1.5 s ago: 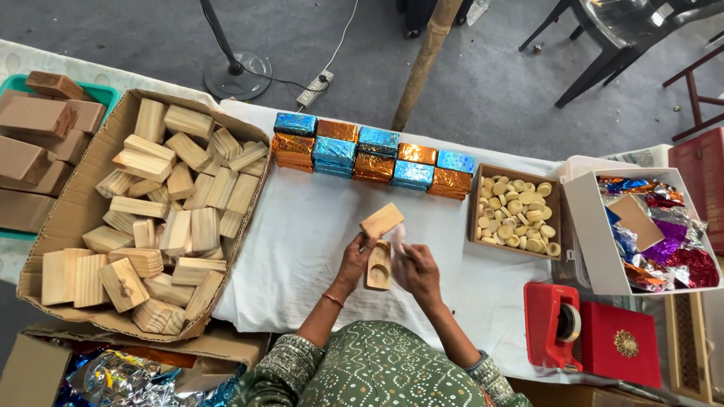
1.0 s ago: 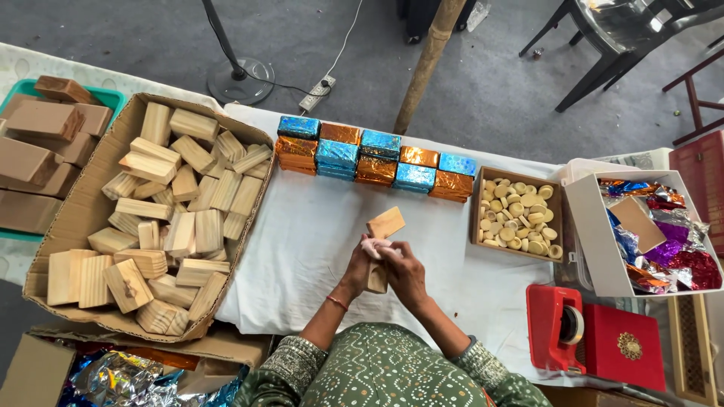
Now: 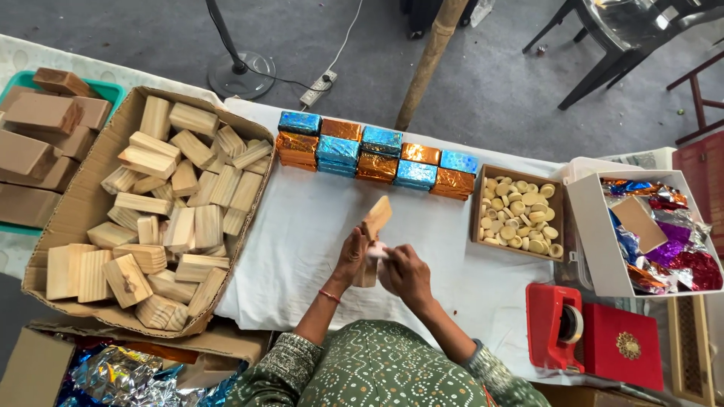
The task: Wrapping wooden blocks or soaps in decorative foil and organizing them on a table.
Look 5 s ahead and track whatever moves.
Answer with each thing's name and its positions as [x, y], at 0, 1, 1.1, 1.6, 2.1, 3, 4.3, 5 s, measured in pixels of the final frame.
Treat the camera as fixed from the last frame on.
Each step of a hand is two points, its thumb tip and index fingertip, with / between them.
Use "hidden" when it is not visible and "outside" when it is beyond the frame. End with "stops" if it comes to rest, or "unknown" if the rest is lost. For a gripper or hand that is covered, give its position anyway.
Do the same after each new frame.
wooden two-well box with swivel lid: [370, 245] [359, 234] [362, 236] [375, 245] [372, 246] [360, 231] [383, 267] [382, 266]
pale pink wiping cloth: [382, 260] [392, 268] [384, 264] [376, 276] [390, 262] [399, 281] [414, 219] [404, 267]
left hand: [357, 230]/[376, 230] [344, 220]/[361, 222] [347, 221]/[364, 223] [374, 228]/[382, 231] [359, 227]/[376, 229] [340, 210]/[355, 214] [382, 242]/[395, 248] [378, 240]/[393, 246]
right hand: [386, 261]/[385, 250] [396, 261]/[397, 248] [383, 271]/[381, 260] [379, 284]/[373, 279] [396, 254]/[395, 244] [406, 273]/[401, 259] [414, 221]/[416, 221] [411, 240]/[406, 232]

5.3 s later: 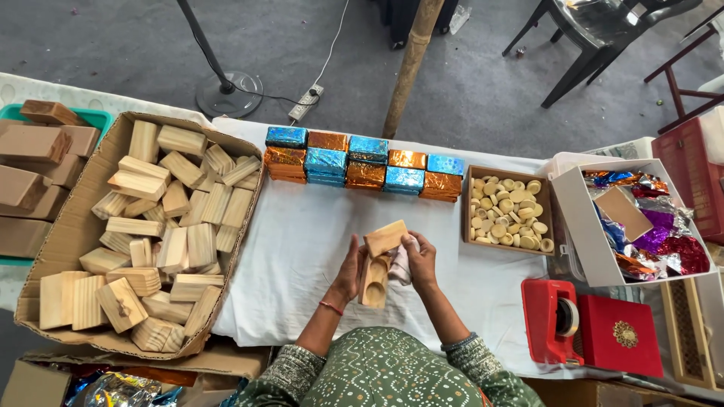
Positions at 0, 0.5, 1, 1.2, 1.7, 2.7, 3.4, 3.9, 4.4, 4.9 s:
wooden two-well box with swivel lid: [378, 265] [382, 252] [377, 269] [381, 273] [379, 283] [368, 278] [379, 262] [369, 250] [383, 246] [386, 240]
pale pink wiping cloth: [399, 266] [387, 258] [409, 251] [406, 269] [383, 263] [384, 270] [395, 281] [384, 255] [403, 276] [415, 248]
left hand: [357, 237]/[385, 245] [383, 250]/[379, 234] [370, 246]/[384, 248] [383, 259]/[390, 253] [383, 276]/[386, 257] [378, 247]/[386, 256] [369, 236]/[385, 236] [350, 230]/[357, 219] [356, 234]/[368, 229] [384, 249]/[381, 233]
right hand: [405, 235]/[401, 231] [388, 253]/[401, 235] [414, 240]/[419, 223] [404, 243]/[411, 230] [390, 283]/[376, 273] [389, 282]/[371, 277] [397, 255]/[386, 244] [372, 274]/[382, 245] [405, 256]/[418, 237] [402, 257]/[408, 242]

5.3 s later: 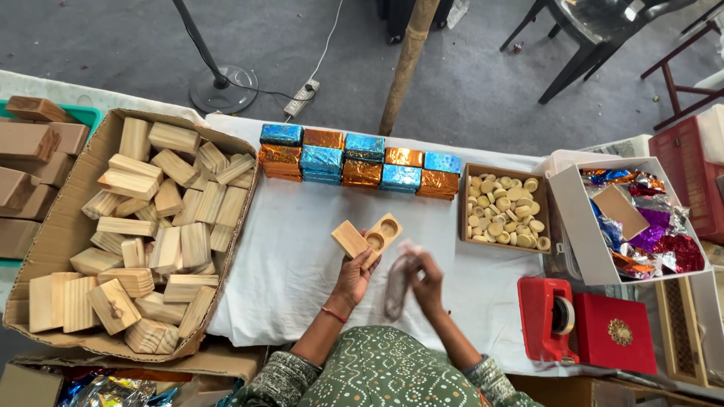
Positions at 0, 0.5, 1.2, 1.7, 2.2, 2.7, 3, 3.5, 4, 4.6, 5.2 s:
wooden two-well box with swivel lid: [373, 241] [382, 256] [373, 256] [377, 243] [370, 245] [367, 240] [382, 245] [371, 244] [363, 245] [370, 249] [357, 247]
pale pink wiping cloth: [399, 279] [413, 275] [432, 269] [389, 286] [380, 277] [385, 288] [421, 248] [392, 289] [382, 281] [378, 244] [380, 268]
left hand: [368, 249]/[363, 231] [379, 261]/[382, 245] [369, 257]/[370, 253] [377, 247]/[377, 234] [368, 242]/[370, 232] [372, 242]/[372, 236] [371, 248]/[374, 241] [357, 233]/[354, 226] [356, 239]/[372, 243] [356, 243]/[382, 247] [335, 237]/[366, 235]
right hand: [411, 263]/[408, 252] [414, 228]/[410, 236] [399, 276]/[387, 266] [396, 259]/[394, 250] [381, 271]/[378, 251] [389, 269]/[379, 259] [423, 243]/[421, 229] [391, 266]/[393, 249] [378, 282]/[380, 268] [373, 256]/[377, 238] [390, 241]/[388, 227]

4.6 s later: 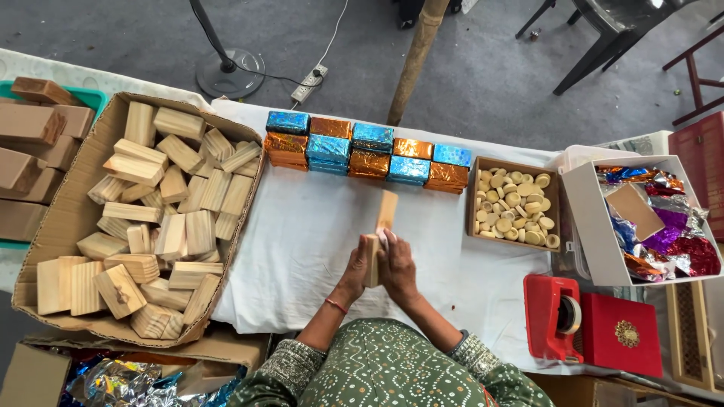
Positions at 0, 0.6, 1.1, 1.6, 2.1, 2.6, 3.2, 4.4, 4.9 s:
wooden two-well box with swivel lid: [376, 243] [362, 240] [372, 242] [353, 236] [367, 239] [371, 238] [378, 234] [378, 249] [379, 247]
pale pink wiping cloth: [384, 239] [385, 263] [365, 262] [364, 270] [370, 259] [385, 256] [395, 294] [399, 254] [406, 254]
left hand: [361, 237]/[388, 241] [340, 230]/[372, 229] [348, 235]/[381, 237] [332, 233]/[364, 230] [358, 236]/[370, 233] [365, 241]/[371, 229] [357, 236]/[364, 224] [384, 278]/[359, 245] [381, 274]/[360, 240]
right hand: [378, 251]/[383, 232] [396, 235]/[394, 221] [359, 268]/[356, 252] [363, 274]/[355, 257] [368, 261]/[365, 244] [387, 225]/[373, 222] [390, 258]/[380, 255] [397, 244]/[404, 226] [404, 244]/[415, 235]

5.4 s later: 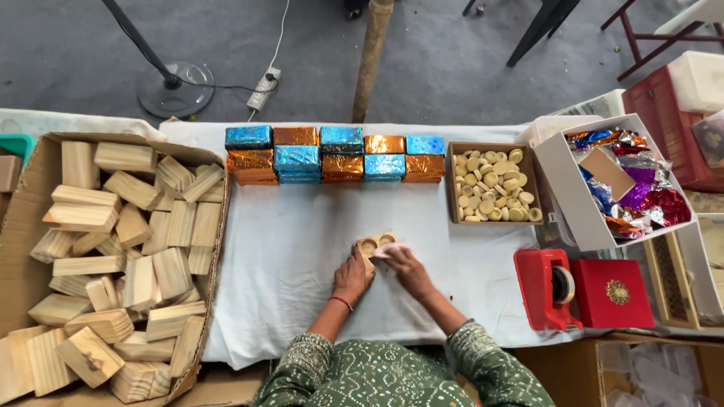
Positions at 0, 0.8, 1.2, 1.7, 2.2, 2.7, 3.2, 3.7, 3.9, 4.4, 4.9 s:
pale pink wiping cloth: [388, 252] [401, 249] [403, 242] [386, 241] [387, 251] [445, 262] [450, 257] [450, 257] [450, 257] [437, 262] [436, 248]
small round wooden cap: hidden hidden hidden hidden hidden hidden hidden [400, 255] [390, 257] [384, 266] [382, 265]
left hand: [373, 272]/[351, 241] [373, 271]/[353, 240] [374, 273]/[355, 241] [373, 269]/[357, 238] [372, 266]/[356, 238] [368, 265]/[351, 233] [367, 266]/[360, 250] [396, 255]/[404, 255] [387, 256]/[394, 257] [384, 261]/[388, 262] [382, 261]/[386, 263]
right hand: [397, 264]/[379, 251] [383, 255]/[383, 242] [395, 256]/[385, 242] [384, 247]/[383, 235] [389, 258]/[385, 244] [448, 251]/[457, 236] [490, 198]/[503, 195] [398, 261]/[407, 258] [389, 273]/[396, 260] [439, 253]/[455, 229] [439, 260]/[438, 244]

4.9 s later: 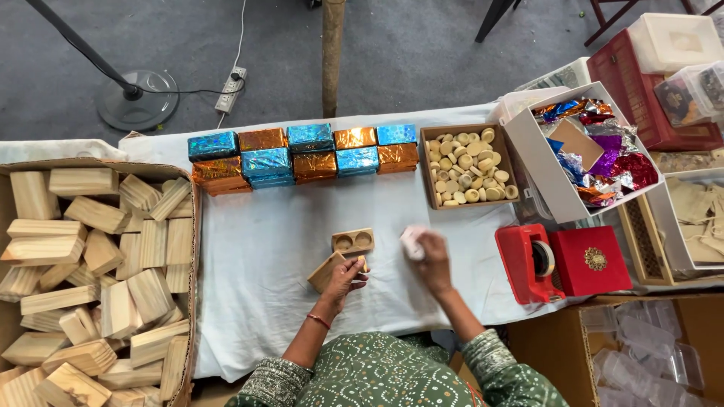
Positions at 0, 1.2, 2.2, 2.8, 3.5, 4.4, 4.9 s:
pale pink wiping cloth: [414, 243] [398, 255] [379, 268] [381, 261] [378, 264] [381, 261] [372, 270]
left hand: [361, 261]/[367, 262] [356, 254]/[368, 261] [373, 261]/[377, 273] [372, 262]/[378, 267] [370, 269]/[377, 264] [367, 265]/[374, 258] [358, 261]/[367, 255]
right hand: [418, 255]/[416, 239] [400, 258]/[399, 244] [374, 271]/[373, 255] [376, 270]/[375, 254] [375, 271]/[373, 255] [372, 265]/[371, 252] [367, 275]/[366, 260]

